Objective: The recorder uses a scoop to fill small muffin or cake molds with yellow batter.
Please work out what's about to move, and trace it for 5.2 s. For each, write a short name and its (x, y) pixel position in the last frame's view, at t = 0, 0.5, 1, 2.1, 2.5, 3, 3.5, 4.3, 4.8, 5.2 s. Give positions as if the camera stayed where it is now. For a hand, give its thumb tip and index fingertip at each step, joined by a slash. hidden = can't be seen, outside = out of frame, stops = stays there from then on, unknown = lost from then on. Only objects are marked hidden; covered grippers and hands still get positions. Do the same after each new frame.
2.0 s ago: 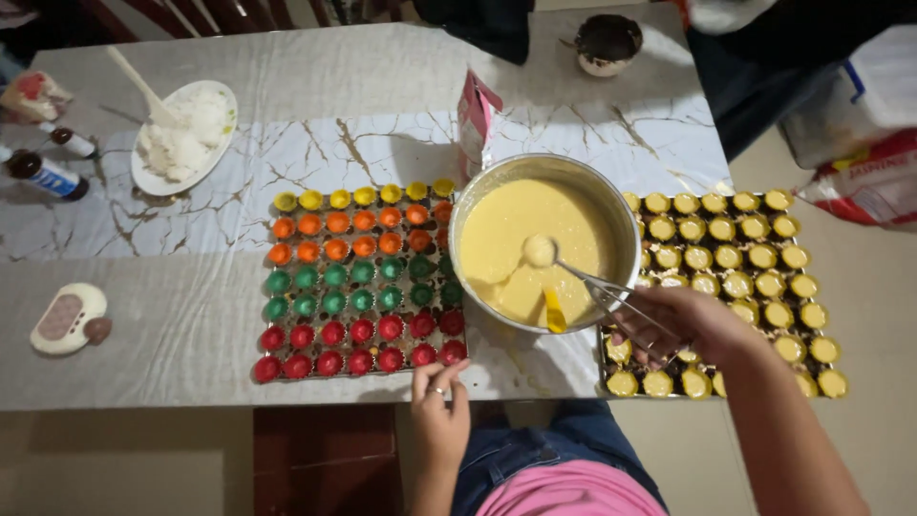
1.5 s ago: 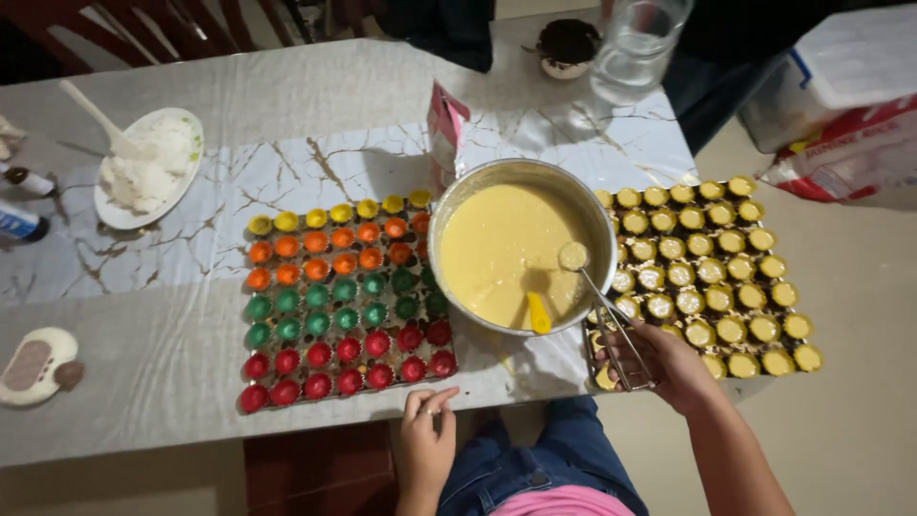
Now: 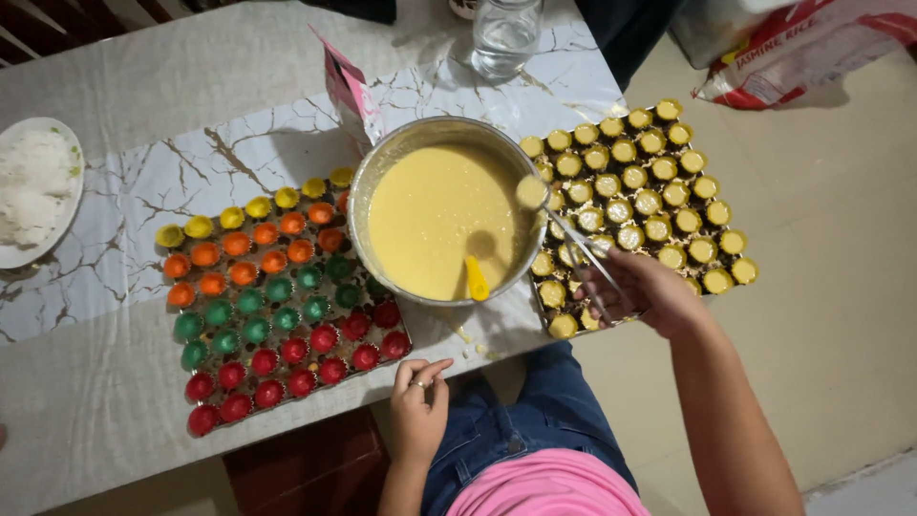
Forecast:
metal batter scoop: (577, 247) (585, 247) (565, 212) (694, 261) (722, 260) (656, 219) (626, 215) stops
left hand: (440, 378)/(447, 360) (491, 379)/(495, 364) (508, 377)/(511, 362) (532, 354)/(534, 341) (525, 356)/(523, 339) (550, 379)/(530, 337) (558, 384)/(526, 339) stops
right hand: (618, 251)/(587, 274) (621, 247)/(595, 273) (600, 214)/(574, 243) (736, 272)/(693, 292) (763, 274)/(710, 284) (690, 232)/(656, 247) (653, 220)/(629, 238) stops

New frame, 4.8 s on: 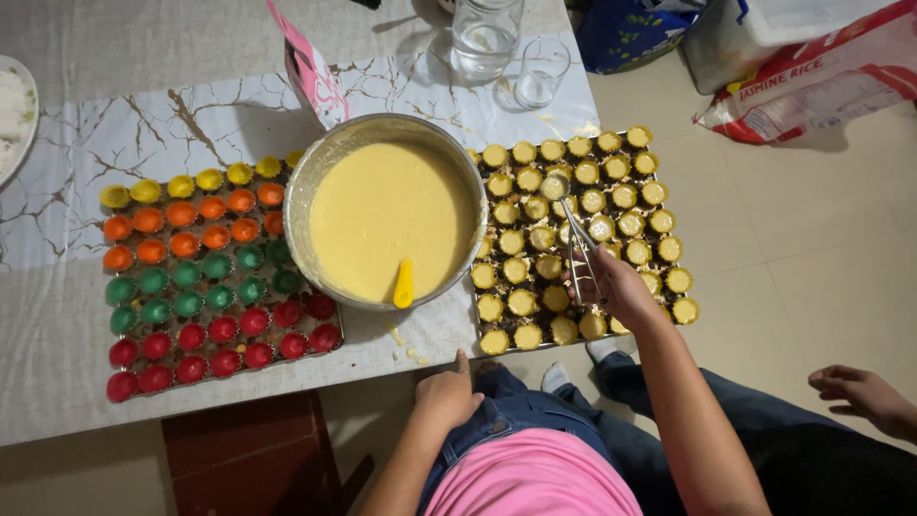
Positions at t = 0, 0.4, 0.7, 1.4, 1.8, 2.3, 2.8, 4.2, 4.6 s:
metal batter scoop: (575, 232) (574, 237) (579, 237) (599, 234) (601, 233) (601, 232) (601, 233) (598, 230) (596, 238)
right hand: (601, 247)/(570, 258) (601, 248)/(570, 260) (605, 249)/(571, 259) (629, 244)/(594, 255) (627, 245)/(606, 256) (625, 244)/(605, 259) (626, 246)/(604, 259) (625, 242)/(593, 255) (623, 246)/(590, 258)

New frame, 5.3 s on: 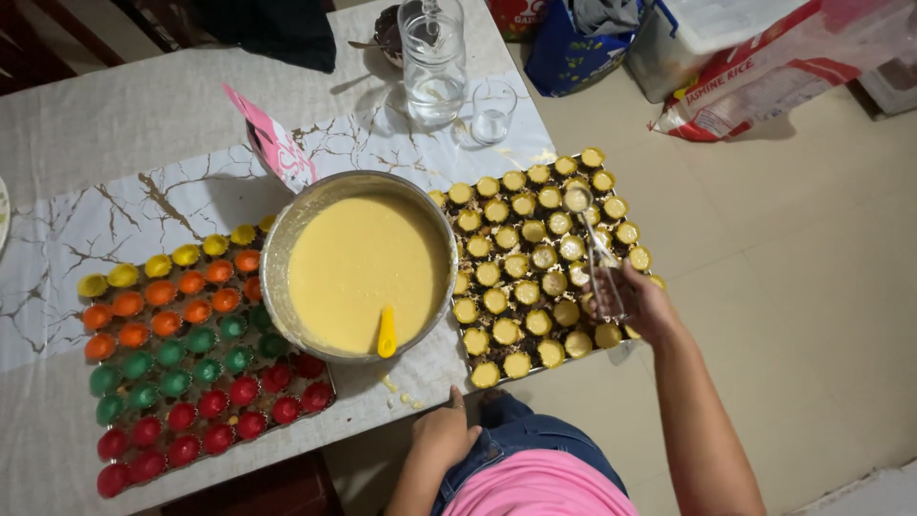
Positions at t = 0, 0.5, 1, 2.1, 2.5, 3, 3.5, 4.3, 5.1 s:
metal batter scoop: (595, 249) (607, 251) (613, 245) (678, 231) (694, 257) (720, 298) (712, 354) (671, 339) (668, 337)
right hand: (627, 260)/(591, 273) (631, 261)/(613, 279) (644, 254)/(607, 266) (711, 241)/(662, 249) (729, 268)/(676, 275) (760, 314)/(701, 318) (748, 370)/(696, 372) (698, 357)/(668, 365) (695, 355)/(664, 361)

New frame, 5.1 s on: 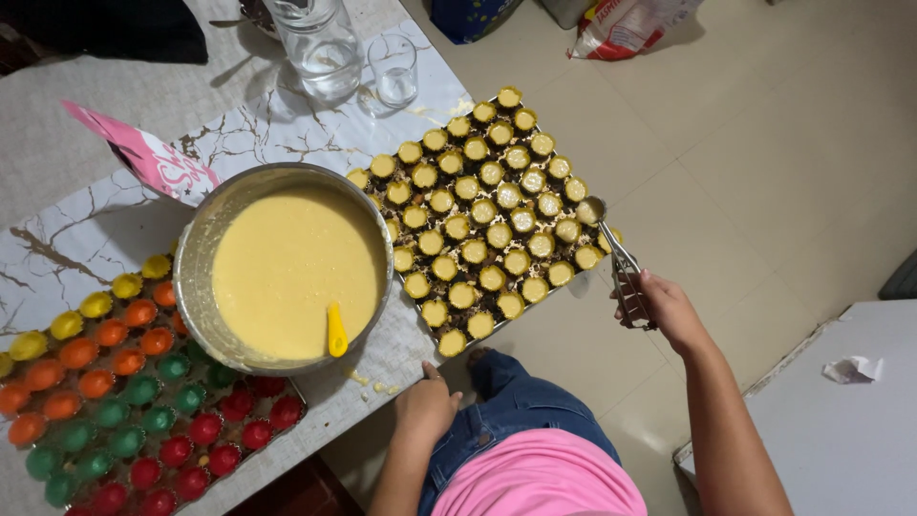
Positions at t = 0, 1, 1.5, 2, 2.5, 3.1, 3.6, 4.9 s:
metal batter scoop: (618, 259) (613, 262) (608, 269) (589, 275) (584, 280) (583, 281) (581, 283) hidden
left hand: (458, 394)/(420, 361) (458, 397)/(421, 360) (458, 397)/(420, 362) (459, 398)/(421, 361) (459, 398)/(421, 364) (458, 398)/(420, 363) (459, 397)/(420, 362) (450, 377)/(423, 347)
right hand: (645, 270)/(619, 283) (645, 272)/(611, 283) (635, 278)/(593, 288) (608, 293)/(594, 309) (610, 296)/(587, 308) (614, 292)/(579, 302) (611, 292)/(574, 306) unknown

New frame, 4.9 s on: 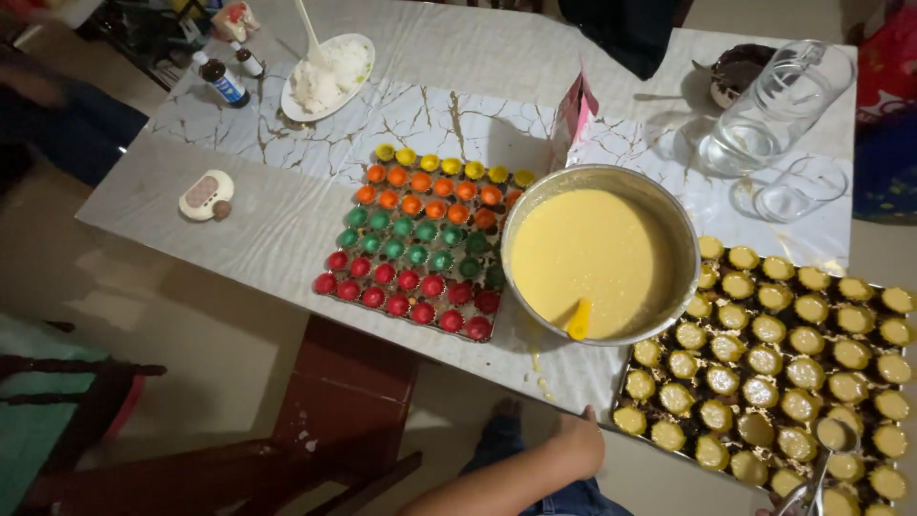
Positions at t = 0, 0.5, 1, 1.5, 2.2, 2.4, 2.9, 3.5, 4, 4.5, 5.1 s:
metal batter scoop: hidden (812, 493) (799, 506) (792, 501) (755, 486) (755, 482) (756, 480) (759, 479) (762, 475) stops
left hand: (588, 447)/(587, 403) (590, 453)/(590, 419) (594, 468)/(582, 410) stops

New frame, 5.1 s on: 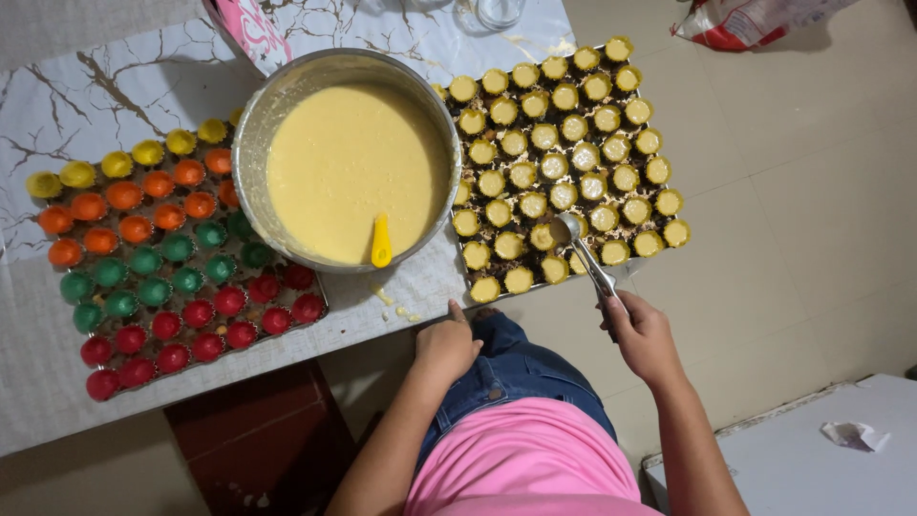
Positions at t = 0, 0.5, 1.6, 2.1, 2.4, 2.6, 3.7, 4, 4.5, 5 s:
metal batter scoop: (593, 269) (593, 267) (591, 269) (591, 270) (592, 271) (592, 274) (594, 296) stops
right hand: (610, 299)/(602, 307) (612, 296)/(605, 305) (612, 299)/(598, 308) (612, 298)/(598, 309) (612, 299)/(598, 309) (613, 298)/(595, 309) (618, 333)/(615, 325) (619, 335)/(616, 327) stops

